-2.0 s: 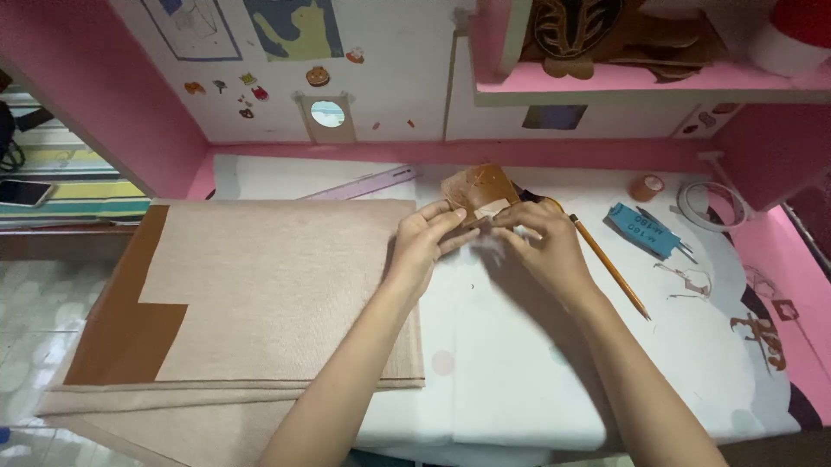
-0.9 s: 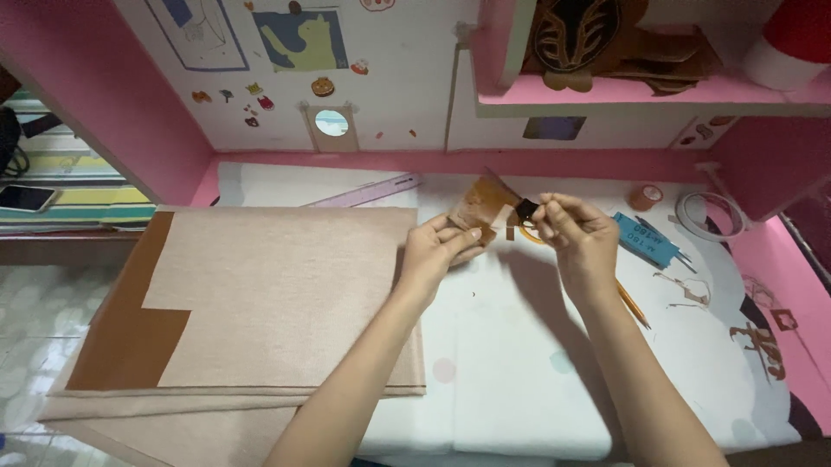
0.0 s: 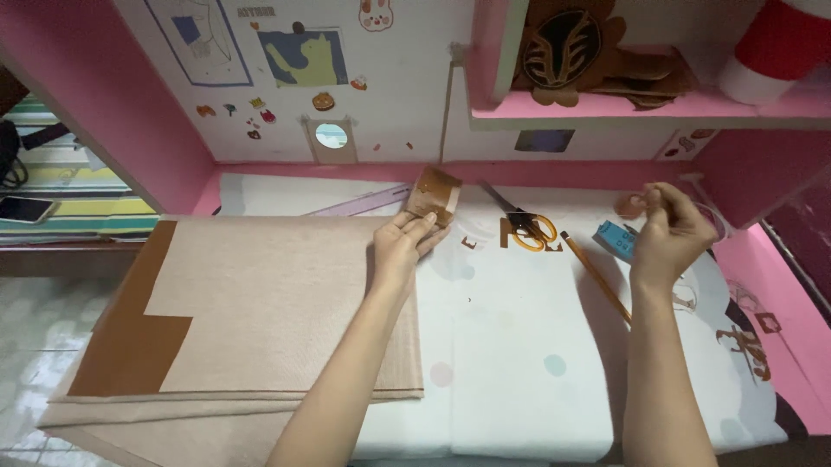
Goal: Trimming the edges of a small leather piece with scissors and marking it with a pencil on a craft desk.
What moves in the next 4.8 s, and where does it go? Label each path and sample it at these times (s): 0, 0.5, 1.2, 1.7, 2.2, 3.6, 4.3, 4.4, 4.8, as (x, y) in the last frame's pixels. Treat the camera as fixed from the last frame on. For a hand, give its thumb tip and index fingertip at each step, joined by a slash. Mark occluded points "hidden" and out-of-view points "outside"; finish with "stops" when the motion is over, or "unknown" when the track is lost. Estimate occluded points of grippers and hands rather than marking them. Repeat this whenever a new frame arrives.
small brown leather piece: (434, 197) (430, 189) (456, 203) (472, 206) (479, 206) (486, 208) stops
sewing needle with thread: hidden hidden (490, 219) (487, 230) (488, 232) (496, 235) hidden hidden hidden
left hand: (435, 217)/(433, 212) (426, 212)/(423, 212) (456, 223)/(451, 211) (461, 227)/(463, 215) (474, 230)/(473, 216) (484, 236)/(479, 223) stops
right hand: (651, 186)/(651, 183) (676, 202)/(664, 186) (497, 224)/(487, 218) (492, 234)/(491, 227) (493, 234)/(491, 231) (497, 235)/(496, 236) stops

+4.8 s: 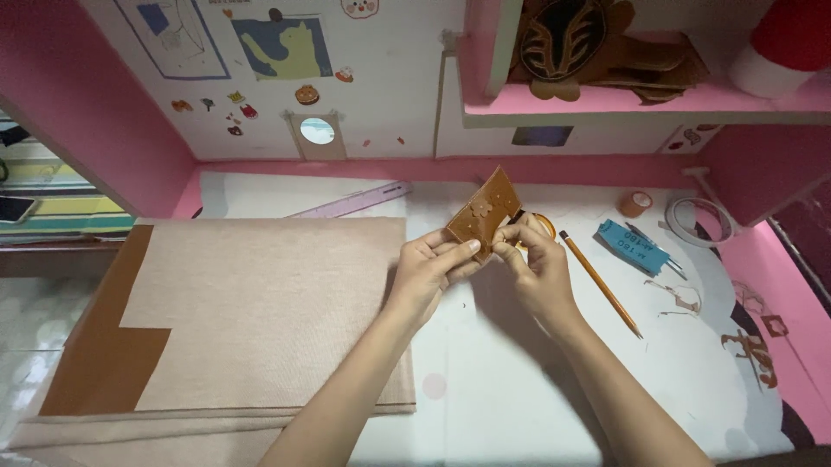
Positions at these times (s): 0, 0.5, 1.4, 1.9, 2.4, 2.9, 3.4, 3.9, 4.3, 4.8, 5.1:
small brown leather piece: (484, 211) (485, 208) (486, 209) (488, 212) (488, 211) (488, 210) (484, 207) (477, 206) (481, 206) (487, 258) (498, 289)
sewing needle with thread: hidden hidden hidden hidden hidden hidden hidden (484, 239) (487, 239) (482, 252) (478, 259)

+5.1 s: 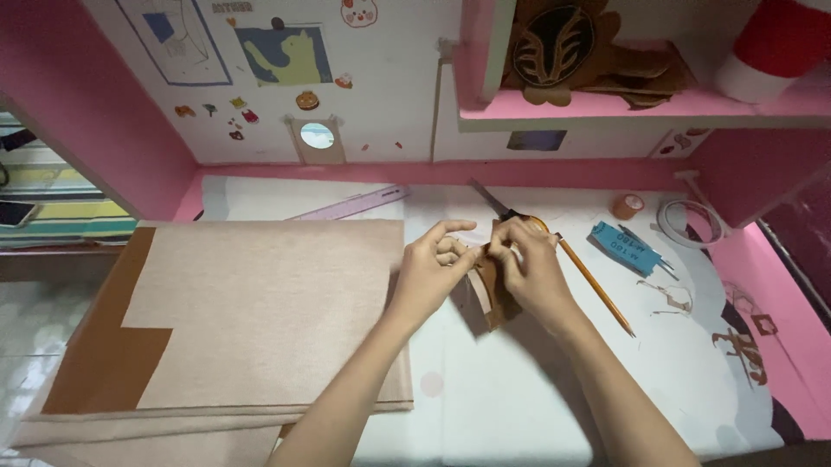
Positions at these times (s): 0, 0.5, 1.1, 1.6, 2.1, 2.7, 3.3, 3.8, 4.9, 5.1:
small brown leather piece: (493, 288) (489, 271) (494, 267) (422, 210) (466, 251) (478, 243) (467, 247) stops
sewing needle with thread: (473, 260) (467, 272) hidden hidden hidden hidden hidden (480, 236) (475, 245) hidden
left hand: (477, 255)/(473, 227) (472, 247)/(468, 231) (472, 255)/(471, 241) (407, 219)/(403, 215) (446, 225)/(441, 212) (456, 229)/(463, 233) (464, 239)/(459, 230) (468, 243)/(463, 236) (464, 248)/(463, 244) (468, 250)/(463, 247)
right hand: (491, 249)/(493, 254) (478, 243)/(485, 245) (514, 221)/(506, 222) (669, 188)/(660, 192) (598, 198)/(589, 198) (507, 230)/(502, 234) (523, 228)/(503, 212) (485, 246)/(481, 240) (486, 252)/(477, 249) (490, 252)/(479, 248)

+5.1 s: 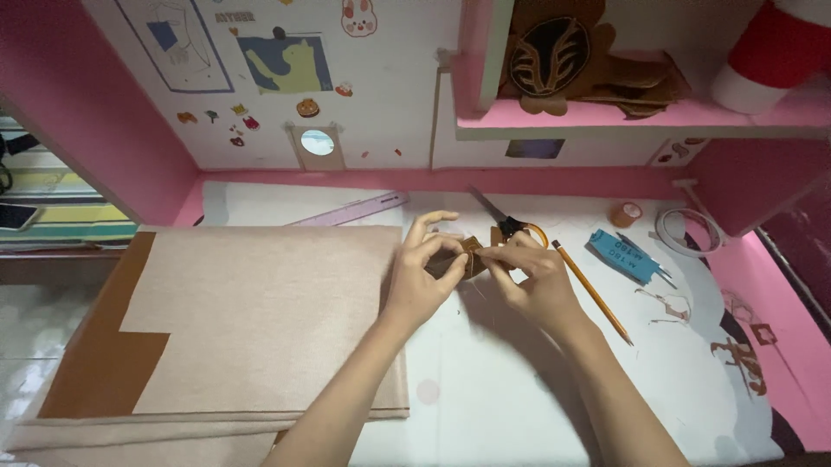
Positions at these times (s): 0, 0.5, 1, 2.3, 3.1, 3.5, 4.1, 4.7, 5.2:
small brown leather piece: (462, 259) (466, 263) (459, 283) (466, 278) (465, 275) (475, 277) (510, 300) (467, 205) (481, 218)
sewing needle with thread: hidden hidden hidden hidden hidden (446, 262) hidden hidden (515, 227)
left hand: (465, 257)/(460, 254) (453, 257)/(468, 248) (464, 267)/(472, 257) (472, 268)/(472, 255) (467, 260)/(468, 251) (467, 263)/(469, 260) (476, 266)/(486, 271) (451, 240)/(446, 220) (478, 255)/(477, 243)
right hand: (487, 259)/(476, 255) (496, 250)/(488, 246) (496, 250)/(489, 257) (496, 247)/(501, 254) (493, 238)/(481, 241) (495, 247)/(491, 251) (494, 252)/(491, 238) (478, 258)/(484, 239) (515, 235)/(511, 236)

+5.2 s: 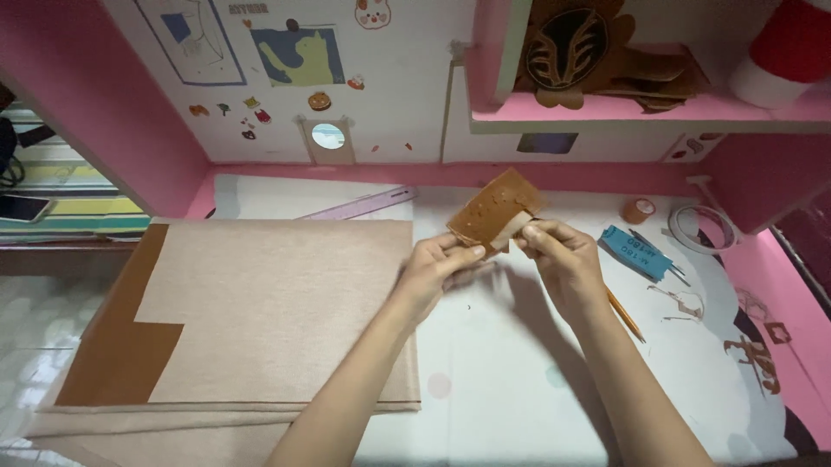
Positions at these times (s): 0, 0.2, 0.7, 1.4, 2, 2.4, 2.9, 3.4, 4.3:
small brown leather piece: (495, 213) (482, 211) (479, 218) (457, 207) (460, 209) (459, 207) (455, 208) (473, 214) (479, 218)
sewing needle with thread: (528, 222) (521, 231) (552, 221) hidden hidden hidden hidden (499, 230) (496, 239)
left hand: (492, 249)/(490, 237) (485, 247)/(486, 241) (478, 250)/(478, 242) (456, 233)/(460, 233) (458, 235)/(464, 232) (451, 227)/(465, 224) (451, 227)/(452, 239) (469, 227)/(481, 234) (471, 231)/(481, 241)
right hand: (528, 230)/(524, 231) (539, 222)/(536, 225) (573, 207)/(562, 209) (696, 196)/(685, 198) (742, 209)/(725, 205) (743, 210)/(727, 208) (624, 209)/(617, 185) (505, 237)/(504, 229) (498, 245)/(500, 235)

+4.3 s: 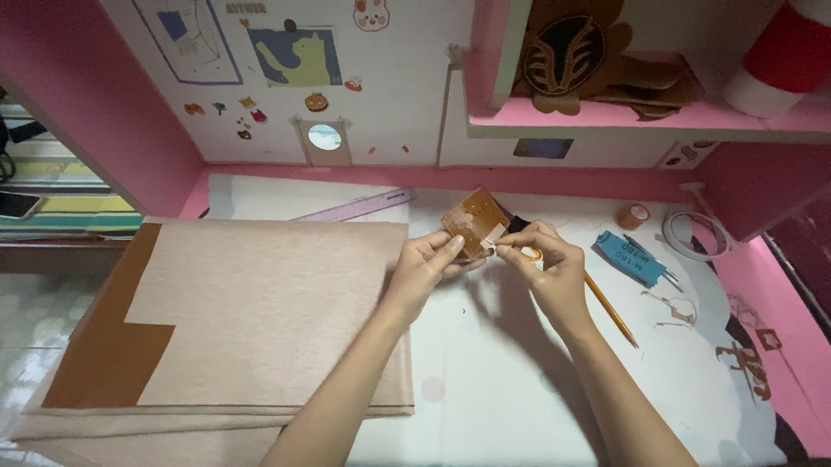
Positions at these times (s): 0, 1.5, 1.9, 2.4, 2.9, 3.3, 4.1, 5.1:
left hand: (467, 235)/(477, 245) (479, 243)/(487, 245) stops

